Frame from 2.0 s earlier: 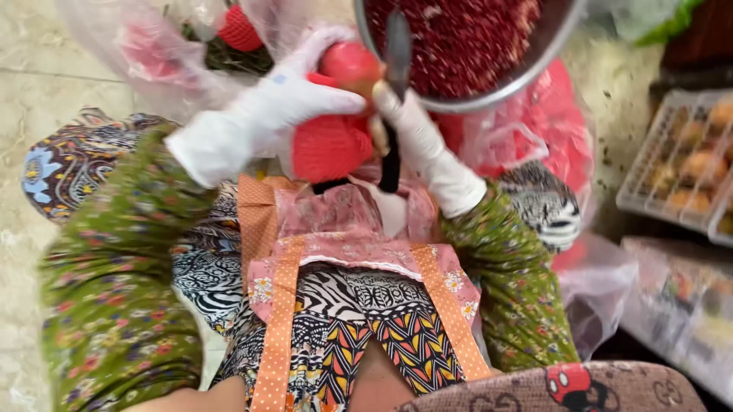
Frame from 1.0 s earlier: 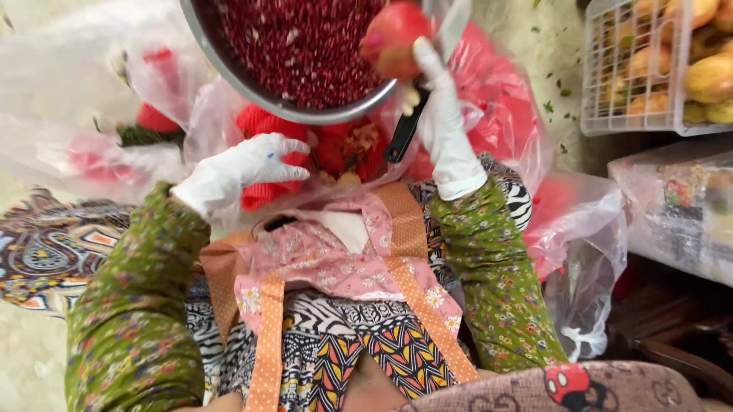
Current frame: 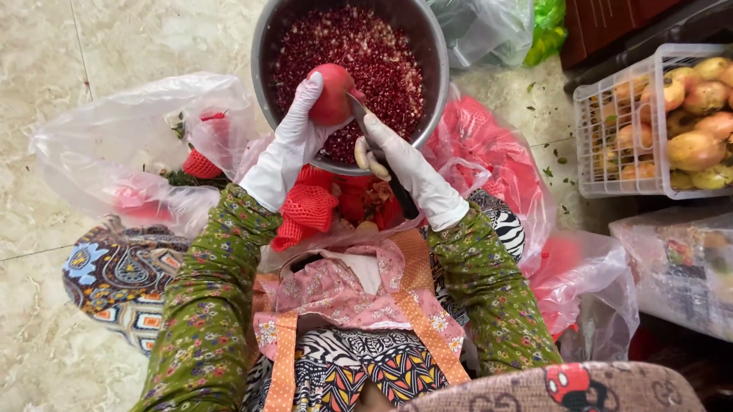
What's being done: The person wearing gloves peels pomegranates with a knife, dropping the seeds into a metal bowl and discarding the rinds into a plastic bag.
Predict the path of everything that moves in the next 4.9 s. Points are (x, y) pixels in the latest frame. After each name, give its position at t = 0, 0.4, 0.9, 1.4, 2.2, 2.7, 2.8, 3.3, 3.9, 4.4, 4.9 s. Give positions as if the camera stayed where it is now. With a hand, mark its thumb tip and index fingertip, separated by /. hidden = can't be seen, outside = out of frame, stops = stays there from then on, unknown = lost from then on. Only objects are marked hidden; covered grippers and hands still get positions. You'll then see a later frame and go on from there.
black-handled knife: (380, 157) (383, 165) (394, 161) (376, 135) (391, 153) (384, 159) (382, 160) (379, 144) (385, 162) (383, 155) (388, 135)
red pomegranate: (330, 95) (349, 102) (364, 109) (326, 101) (317, 111) (326, 149) (322, 136) (339, 107) (313, 81) (295, 93) (258, 93)
pomegranate crown cap: hidden hidden hidden hidden hidden hidden hidden (366, 81) (352, 102) (331, 83) (327, 189)
left hand: (314, 78)/(333, 73) (333, 101)/(320, 67) (339, 95)/(338, 72) (309, 58)/(330, 70) (351, 99)/(324, 49) (326, 103)/(347, 112) (329, 99)/(334, 97) (335, 118)/(321, 77) (342, 108)/(333, 83) (343, 83)/(327, 75) (329, 208)/(327, 196)
right hand: (370, 118)/(350, 102) (369, 125)/(354, 103) (376, 133)/(372, 104) (366, 117)/(355, 86) (377, 109)/(362, 87) (366, 142)/(358, 114) (361, 134)/(358, 110) (386, 89)/(381, 130) (378, 119)/(375, 154) (371, 106)/(369, 88) (382, 78)/(372, 109)

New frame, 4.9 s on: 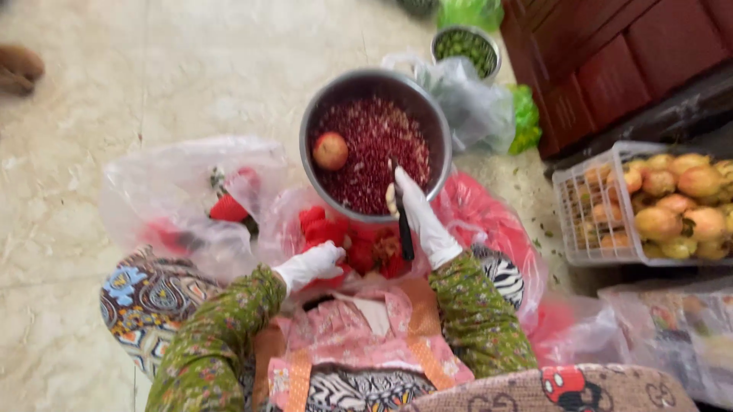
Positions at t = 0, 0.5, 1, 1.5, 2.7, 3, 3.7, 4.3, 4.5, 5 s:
black-handled knife: (400, 211) (408, 219) (404, 238) (388, 242) (390, 230) hidden hidden (395, 239) (395, 248) (392, 241)
red pomegranate: (330, 151) (330, 151) (360, 161) (371, 169) (383, 177) (377, 178) (400, 171) (378, 172) (389, 176) (414, 178)
pomegranate crown cap: (341, 254) (366, 301) (366, 301) hidden hidden hidden hidden hidden hidden hidden
left hand: (340, 273)/(339, 262) (345, 210)/(339, 197) (348, 180)/(335, 147) (357, 172)/(352, 156) (343, 162)/(359, 175) (341, 165)/(348, 174) (360, 175)/(353, 156) (338, 162)/(335, 161) (350, 175)/(338, 156) (361, 173)/(357, 160)
right hand: (398, 166)/(388, 189) (407, 182)/(392, 176) (401, 196)/(384, 211) (377, 209)/(371, 191) (373, 218)/(378, 185) (385, 210)/(387, 180) (373, 213)/(378, 183) (381, 217)/(379, 192) (377, 215)/(372, 194) (371, 221)/(376, 192)

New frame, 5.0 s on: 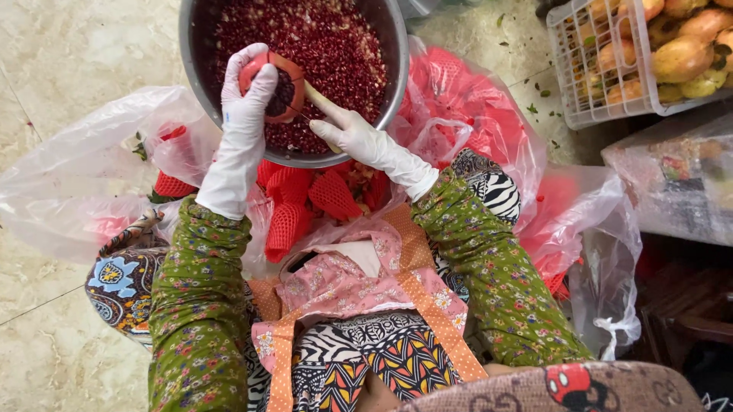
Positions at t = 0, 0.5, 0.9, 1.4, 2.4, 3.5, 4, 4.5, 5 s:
black-handled knife: (348, 143) (344, 129) (341, 149) (335, 136) (349, 151) (331, 144) (336, 128) (330, 140) (330, 141)
red pomegranate: (273, 88) (264, 90) (263, 83) (272, 97) (271, 80) (286, 91) (282, 89) (274, 80) (268, 72)
left hand: (271, 66)/(261, 46) (232, 67)/(254, 64) (259, 70)/(246, 51) (250, 68)/(278, 73) (290, 84)/(256, 47) (288, 80)/(265, 62) (279, 73)/(271, 54) (239, 49)/(258, 55) (222, 61)/(257, 51)
right hand: (312, 128)/(308, 83) (318, 120)/(308, 81) (309, 118)/(291, 93) (311, 124)/(302, 78) (311, 114)/(303, 84) (295, 65)/(291, 78) (290, 63)/(288, 77) (275, 99)/(280, 71) (275, 113)/(288, 58)

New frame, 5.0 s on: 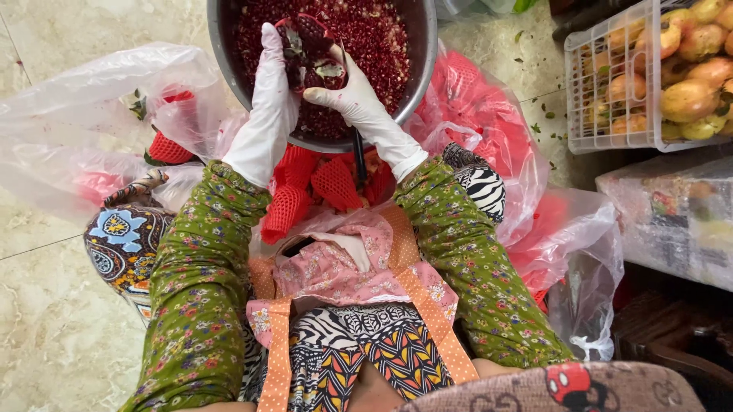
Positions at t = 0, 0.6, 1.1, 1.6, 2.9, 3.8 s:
black-handled knife: (354, 132) (354, 130) (390, 78) (351, 103) (351, 91) (351, 74)
red pomegranate: (309, 53) (281, 17) stops
pomegranate wedge: hidden (319, 72) (287, 17) (304, 80) (308, 71) (302, 63)
left hand: (263, 33)/(296, 30) (326, 64)/(312, 60) (294, 14)/outside (273, 58)/(298, 73) (312, 76)/(307, 69) (292, 57)/(296, 54)
right hand: (306, 95)/(326, 42) (309, 97)/(332, 37) (426, 32)/(382, 32) (342, 120)/(335, 88) (344, 119)/(334, 131) (344, 108)/(332, 111)

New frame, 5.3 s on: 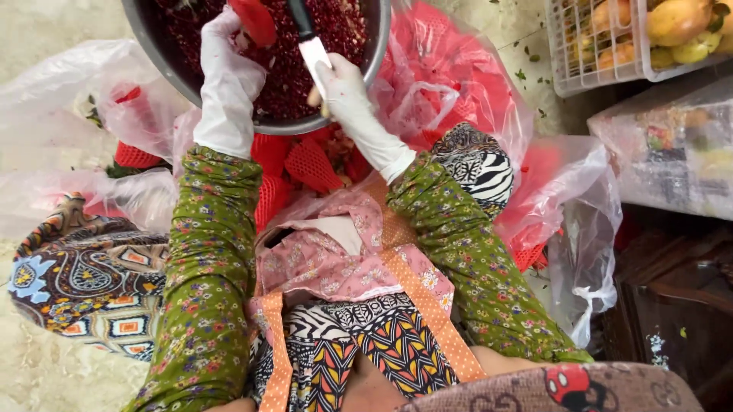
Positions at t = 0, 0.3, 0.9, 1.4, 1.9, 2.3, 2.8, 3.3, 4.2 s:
black-handled knife: (309, 41) (320, 6) stops
pomegranate wedge: (252, 19) (248, 6) (227, 8) (220, 15) (214, 13) (216, 11) (209, 10) (234, 4) (233, 9)
left hand: (232, 13)/(238, 3) (235, 7)/outside (219, 7)/outside (216, 16)/outside (208, 6)/outside (206, 4)/outside (202, 5)/outside (226, 1)/outside (224, 5)/outside
right hand: (316, 56)/(307, 59) (401, 31)/(405, 19) (367, 52)/(365, 50) (368, 60)/(369, 56) (421, 51)/(421, 50) (402, 81)/(409, 72) (404, 82)/(405, 78) outside (378, 74)/(382, 62)

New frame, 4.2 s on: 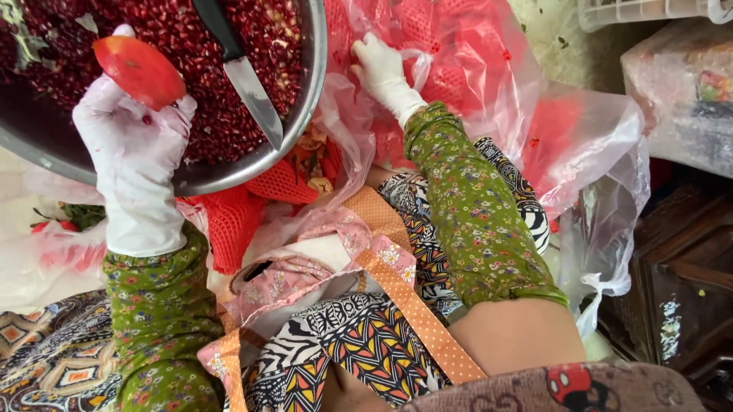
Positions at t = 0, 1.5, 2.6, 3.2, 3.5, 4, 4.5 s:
black-handled knife: (236, 59) outside outside outside (157, 90) outside outside
pomegranate wedge: (139, 71) (178, 16) (218, 16) outside (163, 13) (185, 10) (228, 12)
left hand: (121, 74)/(122, 28) (153, 18)/outside (196, 13)/outside outside outside outside (190, 55)/(177, 5)
right hand: (354, 68)/(357, 54) outside/(249, 19) (234, 13)/(242, 3) (197, 22)/(194, 7) (197, 81)/(210, 107) (175, 22)/(189, 4) outside/(247, 4)

